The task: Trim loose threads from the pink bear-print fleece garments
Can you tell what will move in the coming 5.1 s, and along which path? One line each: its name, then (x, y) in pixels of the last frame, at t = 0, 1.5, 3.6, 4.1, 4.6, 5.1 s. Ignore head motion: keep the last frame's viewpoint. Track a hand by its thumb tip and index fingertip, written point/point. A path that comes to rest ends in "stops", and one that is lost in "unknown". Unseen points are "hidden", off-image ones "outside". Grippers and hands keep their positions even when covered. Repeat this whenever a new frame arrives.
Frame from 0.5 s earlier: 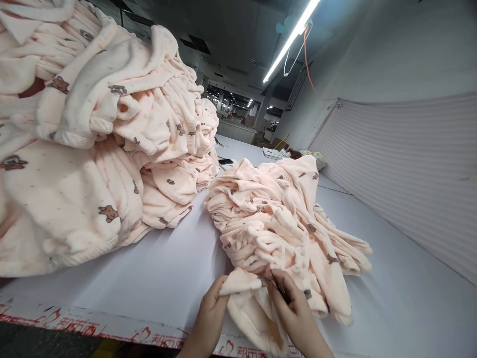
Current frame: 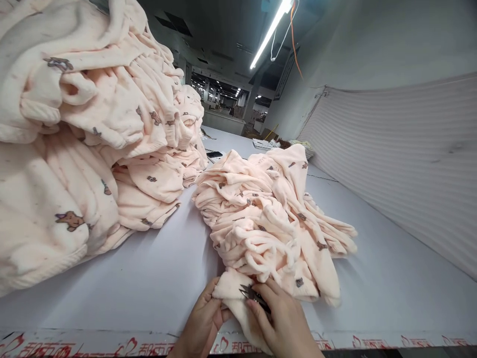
black thread snips: (255, 296) (253, 287) (343, 300) (336, 304) (337, 306) (342, 321)
pink bear-print fleece garment: hidden hidden (309, 279) (320, 276) stops
left hand: (227, 287)/(232, 278) (236, 276)/(250, 269) (313, 330)/(301, 298) (320, 302)/(325, 299) (325, 301)/(328, 303) (300, 299)/(312, 307)
right hand: (255, 298)/(251, 294) (252, 289)/(250, 290) (335, 291)/(325, 295) (331, 304)/(326, 293) (335, 303)/(325, 293) (338, 322)/(328, 304)

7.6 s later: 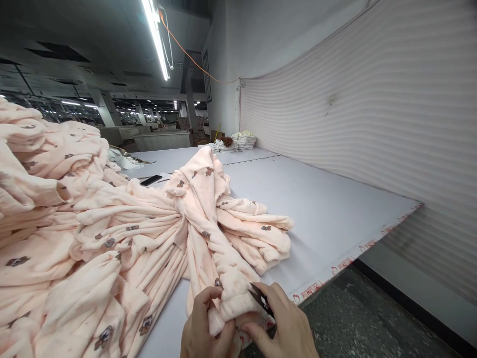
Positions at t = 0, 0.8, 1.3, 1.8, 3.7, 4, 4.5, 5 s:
black thread snips: (261, 299) (257, 274) (250, 298) (258, 293) (252, 264) (254, 264) (246, 264) (246, 264)
pink bear-print fleece garment: (227, 278) (223, 267) (222, 267) (221, 266) hidden hidden hidden hidden
left hand: (227, 315)/(220, 294) (223, 304)/(225, 285) (227, 304)/(238, 282) (225, 305)/(229, 271) unknown
right hand: (254, 313)/(250, 292) (261, 279)/(258, 274) (257, 305)/(248, 286) (255, 297)/(252, 282) (245, 261)/(242, 269) (245, 260)/(247, 271) (244, 266)/(240, 258) (240, 267)/(238, 258)

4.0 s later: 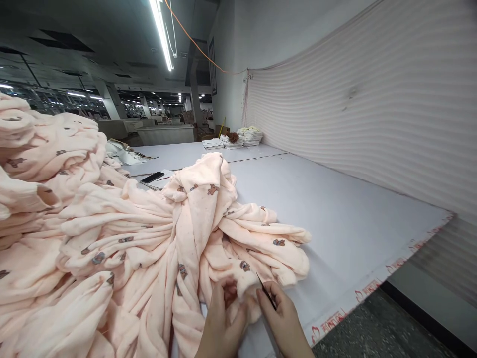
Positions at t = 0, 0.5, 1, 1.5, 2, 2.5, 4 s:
black thread snips: (267, 292) (258, 294) (258, 293) (257, 291) (269, 295) (263, 277) (248, 289)
pink bear-print fleece garment: (237, 276) (231, 280) (230, 280) (230, 288) (199, 274) hidden hidden
pink bear-print fleece garment: hidden hidden hidden hidden (235, 291) (240, 284) (225, 294)
left hand: (241, 297)/(237, 285) (228, 299)/(229, 285) (226, 302)/(228, 287) (228, 280)/(238, 285) (184, 251)/(191, 247) (222, 340)/(228, 323) (222, 280)/(235, 287)
right hand: (257, 288)/(258, 300) (256, 298)/(251, 285) (250, 297)/(247, 284) (247, 294)/(245, 285) (256, 309)/(252, 291) (254, 279)/(251, 282) (244, 289)/(238, 287)

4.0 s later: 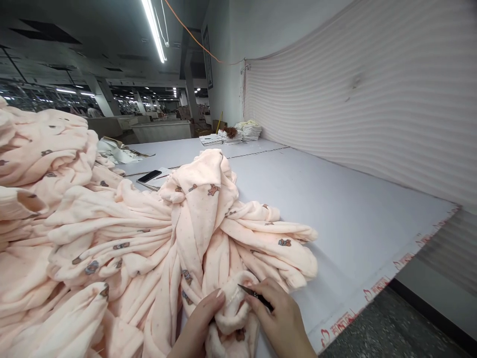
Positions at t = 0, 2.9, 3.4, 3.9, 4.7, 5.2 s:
black thread snips: (256, 296) (258, 293) (237, 282) (245, 284) (242, 280) (256, 277)
pink bear-print fleece garment: hidden (231, 286) (215, 292) (220, 292) (219, 294) (217, 284)
right hand: (251, 297)/(245, 294) (247, 293)/(248, 302) (230, 286)/(227, 279) (240, 289)/(235, 270) (240, 284)/(235, 279) (244, 279)/(248, 279)

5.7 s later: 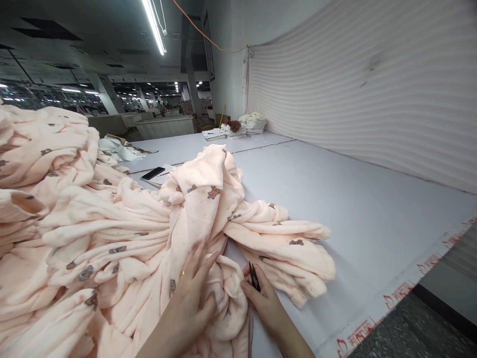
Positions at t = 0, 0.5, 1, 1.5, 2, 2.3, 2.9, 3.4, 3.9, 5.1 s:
black thread snips: (254, 277) (244, 286) (245, 277) (247, 300) (252, 310) (318, 311) (346, 331) (325, 319) (325, 326) (349, 309)
pink bear-print fleece garment: (225, 298) (221, 301) (220, 302) (222, 310) (226, 320) (218, 314) (205, 303) stops
pink bear-print fleece garment: hidden hidden hidden (286, 277) (286, 277) (291, 292) (325, 313) (322, 315) (328, 331) hidden
pink bear-print fleece garment: hidden hidden hidden hidden hidden (282, 264) (282, 264) (282, 264) (282, 264) (292, 283)
left hand: (208, 291)/(218, 254) (224, 266)/(226, 277) (225, 267)/(230, 273) (208, 304)/(215, 318) (214, 317)/(221, 326) unknown
right hand: (242, 281)/(243, 278) (238, 286)/(237, 280) (240, 277)/(236, 272) (248, 307)/(242, 302) (249, 308)/(242, 310) (324, 323)/(311, 290) (333, 323)/(324, 312) (323, 322)/(318, 313) (321, 328)/(311, 313) (349, 315)/(338, 295)

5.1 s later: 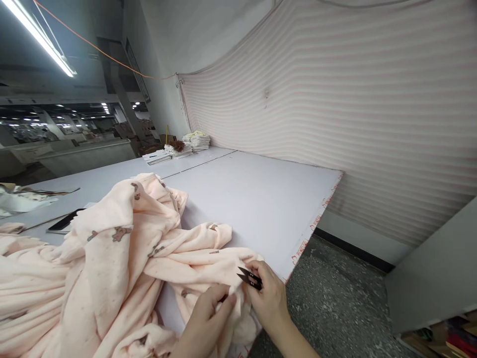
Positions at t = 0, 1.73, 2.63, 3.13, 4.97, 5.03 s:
black thread snips: (250, 278) (239, 299) (220, 319) (229, 314) (257, 284) (255, 289)
pink bear-print fleece garment: (227, 278) (207, 306) (203, 303) (206, 304) hidden (165, 326)
pink bear-print fleece garment: hidden hidden (229, 279) (229, 279) (229, 296) (226, 302)
left hand: (234, 293)/(236, 303) outside/(213, 328) (206, 321)/(212, 310) (204, 320)/(211, 308) unknown
right hand: (251, 282)/(243, 271) (223, 314)/(227, 305) (218, 323)/(210, 307) (217, 322)/(217, 302) (250, 282)/(242, 277) (246, 288)/(239, 281)

